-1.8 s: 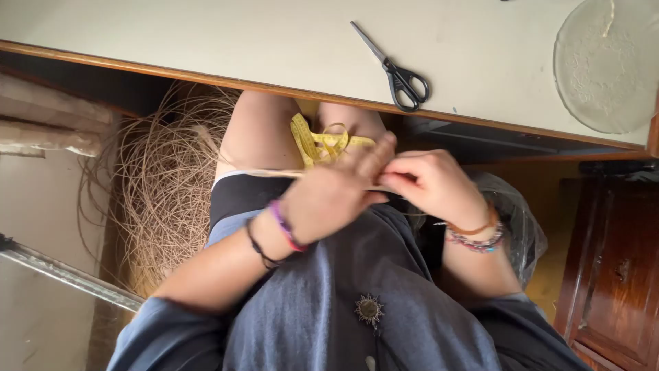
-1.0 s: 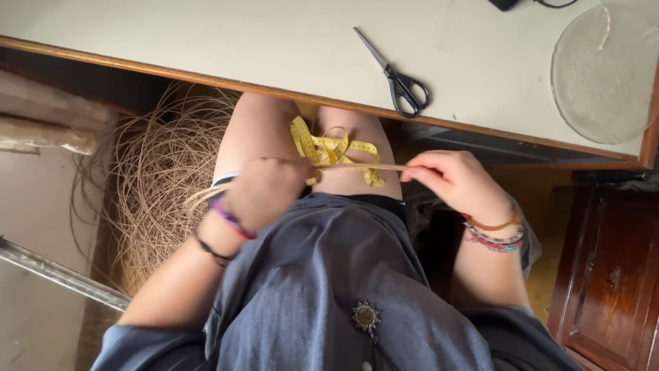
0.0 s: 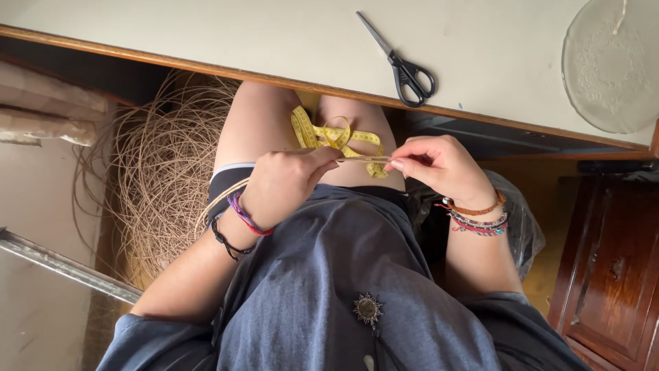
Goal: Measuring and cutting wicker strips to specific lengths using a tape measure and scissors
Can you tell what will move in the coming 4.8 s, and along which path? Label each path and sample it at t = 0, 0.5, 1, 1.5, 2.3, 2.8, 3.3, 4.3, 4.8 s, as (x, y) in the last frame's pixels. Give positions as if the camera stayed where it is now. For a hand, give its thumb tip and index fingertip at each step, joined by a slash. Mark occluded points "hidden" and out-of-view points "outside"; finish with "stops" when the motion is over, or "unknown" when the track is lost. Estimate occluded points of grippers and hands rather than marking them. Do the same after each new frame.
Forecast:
yellow tape measure: (335, 137) (335, 137) (336, 140) (343, 141) (357, 161) (360, 160) (350, 162) (357, 163) (351, 160)
long wicker strip bunch: (345, 160) (319, 124) (298, 126) (298, 130) (296, 140) (290, 140) (295, 143) (294, 127) (288, 129)
left hand: (335, 162)/(333, 162) (300, 136)/(300, 126) (316, 155)/(322, 121) (342, 160)/(344, 145) (354, 161)/(367, 150) (347, 176)/(353, 161) (322, 186)/(333, 188) (329, 129)/(337, 113) (328, 162)/(316, 153)
right hand: (390, 165)/(387, 168) (398, 135)/(392, 136) (397, 139)/(390, 139) (397, 143)/(390, 144) (392, 148)/(388, 146) (386, 152)/(378, 159) (410, 153)/(405, 151) (396, 144)/(389, 146) (390, 145)/(385, 147)

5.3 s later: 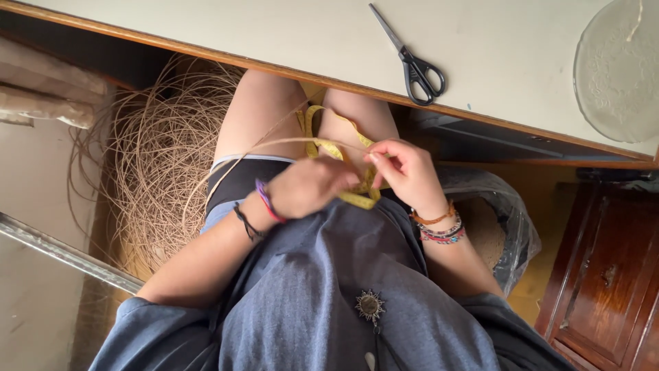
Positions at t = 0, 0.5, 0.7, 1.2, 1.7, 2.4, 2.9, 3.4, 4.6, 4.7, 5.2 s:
yellow tape measure: (348, 165) (330, 153) (331, 154) (345, 164) (349, 155) (342, 144) (348, 145) (350, 153) (353, 158) stops
long wicker strip bunch: (283, 141) (286, 132) (288, 127) (280, 133) (276, 109) (270, 128) (266, 127) (233, 110) (218, 122) (215, 122) (199, 123)
left hand: (357, 181)/(358, 182) (303, 125)/(302, 123) (305, 118)/(303, 117) (352, 169)/(351, 164) (368, 181)/(365, 160) (363, 156)/(359, 146) (364, 147)/(359, 145) (310, 117)/(304, 113) (324, 147)/(315, 139) (306, 139)/(303, 132) (281, 135)/(279, 140)
right hand: (374, 156)/(368, 159) (382, 150)/(376, 154) (386, 151)/(379, 154) (377, 152)/(372, 157) (383, 149)/(380, 153) (371, 152)/(364, 147) (365, 151)/(360, 140) (399, 165)/(391, 163) (412, 164)/(402, 162) (421, 165)/(410, 162) (415, 166)/(408, 166)

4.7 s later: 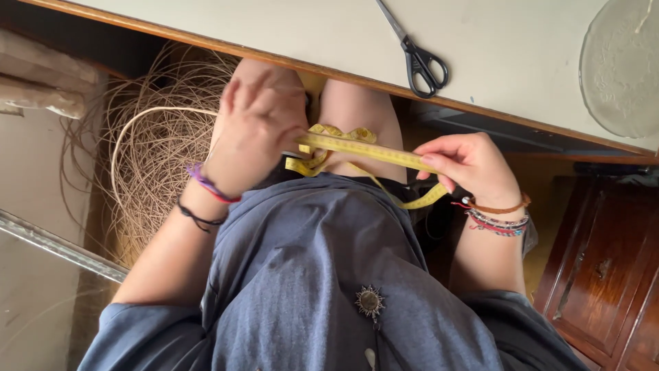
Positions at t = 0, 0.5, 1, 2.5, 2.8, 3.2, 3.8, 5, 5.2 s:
black-handled scissors: (412, 52) (412, 52) (412, 52) (412, 52) (412, 52) (412, 52) (416, 84) (379, 160) (380, 159)
yellow tape measure: (353, 150) (352, 153) (356, 153) (365, 150) (365, 143) stops
long wicker strip bunch: (211, 112) (194, 113) (196, 118) (227, 118) (255, 142) (253, 140) (253, 133) (239, 161) (238, 169)
left hand: (306, 131)/(302, 124) (279, 127)/(278, 132) (280, 130)/(277, 134) (316, 130)/(315, 137) (381, 152)/(370, 157) (355, 143)/(354, 141) (335, 133)/(337, 130) (370, 146)/(367, 164) (372, 153)/(359, 179)
right hand: (423, 159)/(412, 155) (417, 160)/(410, 160) (409, 156)/(403, 157) (398, 153)/(397, 151) (390, 154)/(392, 154) (406, 121)/(404, 111) (429, 109)/(434, 80) (365, 188)/(371, 182) (369, 186)/(376, 182)

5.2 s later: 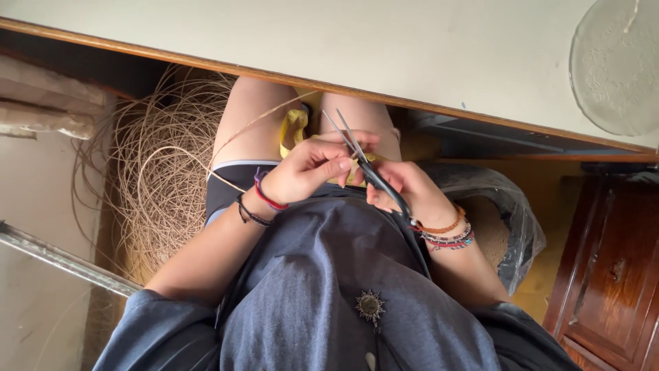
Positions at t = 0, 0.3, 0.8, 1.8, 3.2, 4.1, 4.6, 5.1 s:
black-handled scissors: (367, 168) (386, 143) (397, 79) stops
long wicker strip bunch: (229, 183) (224, 186) (234, 175) (249, 187) (271, 166) (335, 140) (292, 177) (351, 167)
left hand: (357, 163)/(347, 188) (347, 146)/(346, 167) (359, 136)/(361, 153) (374, 119)/(372, 128) (354, 169)/(357, 168) (301, 153)/(311, 148) (406, 177)/(390, 172) (375, 191)/(377, 124)
right hand: (358, 194)/(366, 190) (374, 182)/(378, 152) (409, 101)/(410, 74) (377, 145)/(366, 145) (417, 176)/(411, 180) (468, 161)/(457, 165) (409, 174)/(411, 179) (423, 176)/(418, 179)

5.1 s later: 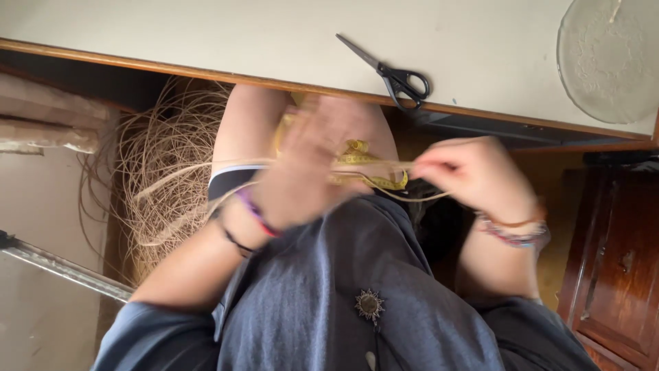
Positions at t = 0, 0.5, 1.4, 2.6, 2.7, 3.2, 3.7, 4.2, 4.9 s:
long wicker strip bunch: (345, 165) (326, 142) (309, 158) (330, 161) (310, 160) (266, 179) (305, 163) (340, 163) (265, 187)
left hand: (369, 187)/(367, 121) (269, 153)/(290, 144) (264, 163)/(273, 171) (306, 155)/(309, 169) (275, 162)/(293, 163) (357, 172)/(358, 171) (282, 167)/(275, 170) (343, 170)/(331, 172) (350, 161)/(348, 160)
right hand: (415, 170)/(412, 174) (465, 152)/(459, 159) (452, 160)/(450, 159) (426, 159)/(422, 162) (433, 159)/(426, 168) (382, 168)/(379, 171) (405, 165)/(409, 173) (393, 161)/(389, 162) (381, 129)/(374, 125)

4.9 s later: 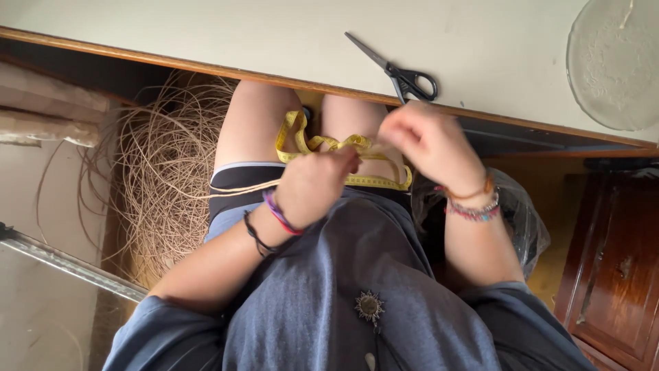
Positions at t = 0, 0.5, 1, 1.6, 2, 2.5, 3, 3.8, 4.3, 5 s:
black-handled scissors: (397, 74) (397, 88) (384, 170) (380, 172) (389, 126) (390, 68) (384, 68) stops
long wicker strip bunch: (268, 185) (326, 144) (341, 152) (352, 168) (344, 143) (353, 150) (346, 128) (363, 112) (331, 201) (280, 188)
left hand: (354, 162)/(351, 161) (325, 150)/(326, 166) (339, 156)/(343, 179) (356, 176)/(353, 201) (344, 153)/(351, 170) (351, 157)/(361, 171) (347, 135)/(361, 150) (367, 117)/(385, 124) (360, 124)/(362, 137) (392, 186)/(402, 136)
right hand: (386, 130)/(380, 126) (412, 114)/(414, 85) (381, 205)/(371, 183) (383, 202)/(380, 198) (379, 169)/(383, 135) (401, 97)/(407, 56) (375, 133)/(374, 127) (366, 133)/(355, 141) (364, 151)/(361, 169) (388, 180)/(393, 188)

